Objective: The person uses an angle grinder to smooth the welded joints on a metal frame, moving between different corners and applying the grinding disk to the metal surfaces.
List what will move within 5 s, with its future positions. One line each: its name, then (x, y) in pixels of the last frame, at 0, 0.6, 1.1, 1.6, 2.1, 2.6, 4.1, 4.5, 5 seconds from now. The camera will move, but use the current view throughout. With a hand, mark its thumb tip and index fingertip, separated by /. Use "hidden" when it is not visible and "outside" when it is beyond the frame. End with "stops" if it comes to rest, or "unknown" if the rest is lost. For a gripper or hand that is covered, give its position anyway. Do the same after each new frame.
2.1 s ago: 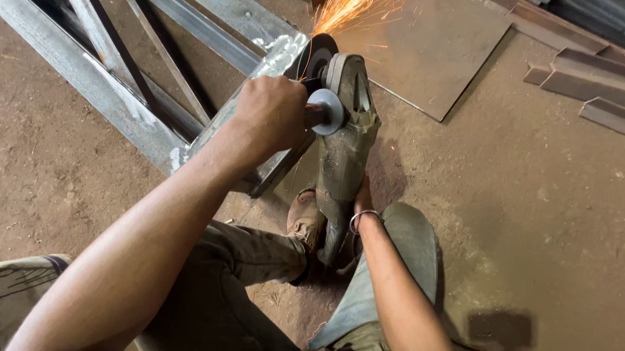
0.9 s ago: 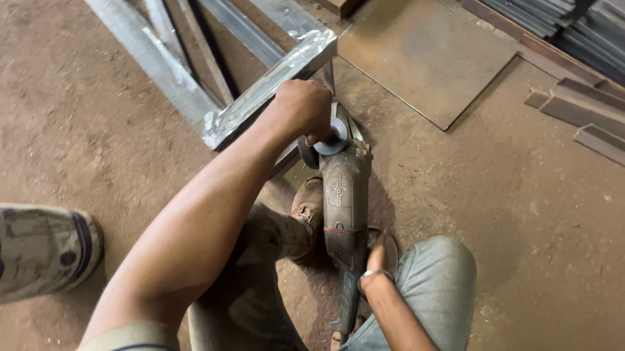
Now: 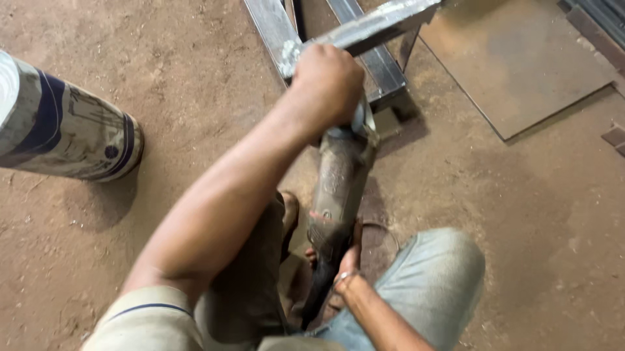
large grey-green angle grinder: (339, 190) (368, 254) (338, 230) (306, 219) (323, 215) (354, 226) (345, 259) (370, 232) (354, 212)
left hand: (340, 111)/(328, 94) (398, 212)/(405, 198) (366, 186)/(368, 168) (318, 170)/(305, 147) (299, 149)/(286, 130) (330, 168)/(309, 153) (413, 263)/(419, 253) (398, 249)/(400, 244) (433, 247)/(433, 242)
right hand: (363, 219)/(313, 234) (360, 237)/(316, 241) (360, 272)/(327, 250) (325, 271)/(278, 273) (346, 249)/(305, 264) (376, 258)/(329, 271) (349, 231)/(364, 233) (361, 180)/(377, 186) (459, 239)/(473, 253)

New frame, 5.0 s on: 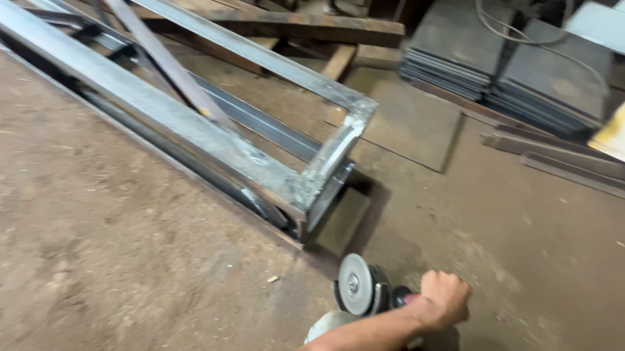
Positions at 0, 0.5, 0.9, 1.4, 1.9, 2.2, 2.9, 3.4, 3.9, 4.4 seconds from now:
large grey-green angle grinder: (376, 317) (357, 343) outside outside outside outside outside outside outside outside
left hand: (460, 311)/(455, 306) (439, 302)/(434, 302) (420, 257)/(411, 263) outside outside outside (427, 296)/(415, 268) (374, 311)/(367, 313) outside/(292, 350) (322, 329)/(299, 326)
right hand: (484, 294)/(498, 299) outside (435, 308)/(450, 299) (412, 291)/(424, 293) (431, 299)/(438, 300) (428, 302)/(437, 303) (415, 322)/(422, 288) (416, 318)/(411, 312) outside outside

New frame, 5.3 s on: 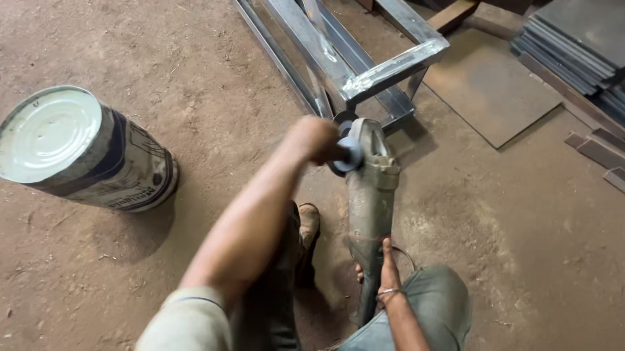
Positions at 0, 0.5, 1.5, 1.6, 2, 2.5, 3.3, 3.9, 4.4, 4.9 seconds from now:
left hand: (338, 156)/(324, 159) (330, 150)/(324, 148) (353, 154)/(339, 136) (345, 162)/(339, 139) (338, 153)/(337, 139) (351, 150)/(343, 139) (350, 145)/(348, 133) (328, 153)/(326, 140) (301, 148)/(302, 139) (308, 146)/(305, 141)
right hand: (388, 236)/(358, 246) (389, 232)/(355, 246) (381, 231)/(346, 245) (381, 231)/(345, 243) (379, 231)/(342, 243) (377, 231)/(339, 242) (372, 232)/(333, 240) (390, 229)/(357, 244) (385, 229)/(361, 244) (384, 227)/(359, 241)

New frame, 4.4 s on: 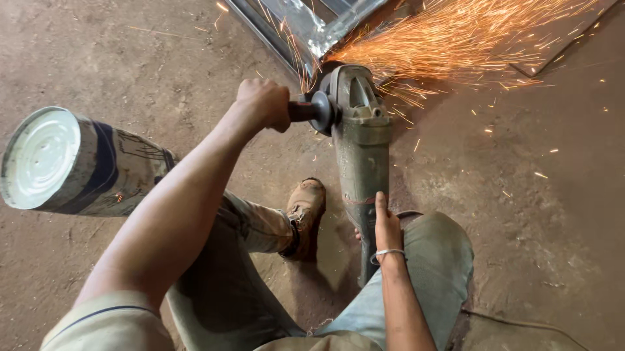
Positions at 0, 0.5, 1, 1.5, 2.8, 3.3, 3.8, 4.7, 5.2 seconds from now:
left hand: (276, 122)/(277, 112) (286, 118)/(282, 114) (281, 115)/(278, 113) (278, 117)/(272, 115) (279, 117)/(272, 116) (274, 120)/(268, 117) (286, 113)/(277, 114) (284, 117)/(275, 117) (279, 119)/(273, 117)

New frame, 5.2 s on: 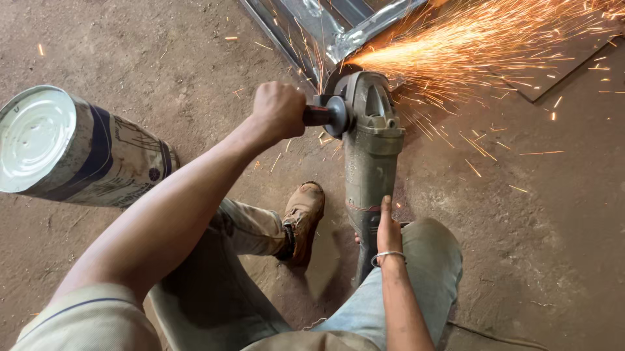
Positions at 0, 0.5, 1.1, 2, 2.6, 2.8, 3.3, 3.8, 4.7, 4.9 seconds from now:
left hand: (294, 118)/(288, 116) (294, 117)/(290, 114) (295, 117)/(291, 116) (310, 121)/(309, 112) (310, 123)/(307, 115) (295, 127)/(293, 120) (290, 122)/(288, 118) (309, 124)/(308, 117) (300, 129)/(299, 122) (299, 123)/(296, 118)
right hand: (390, 196)/(362, 217) (388, 197)/(361, 217) (389, 196)/(362, 219) (399, 194)/(373, 215) (399, 193)/(373, 211) (392, 200)/(370, 217) (384, 195)/(360, 217) (402, 196)/(377, 215) (393, 202)/(364, 223) (392, 202)/(363, 223)

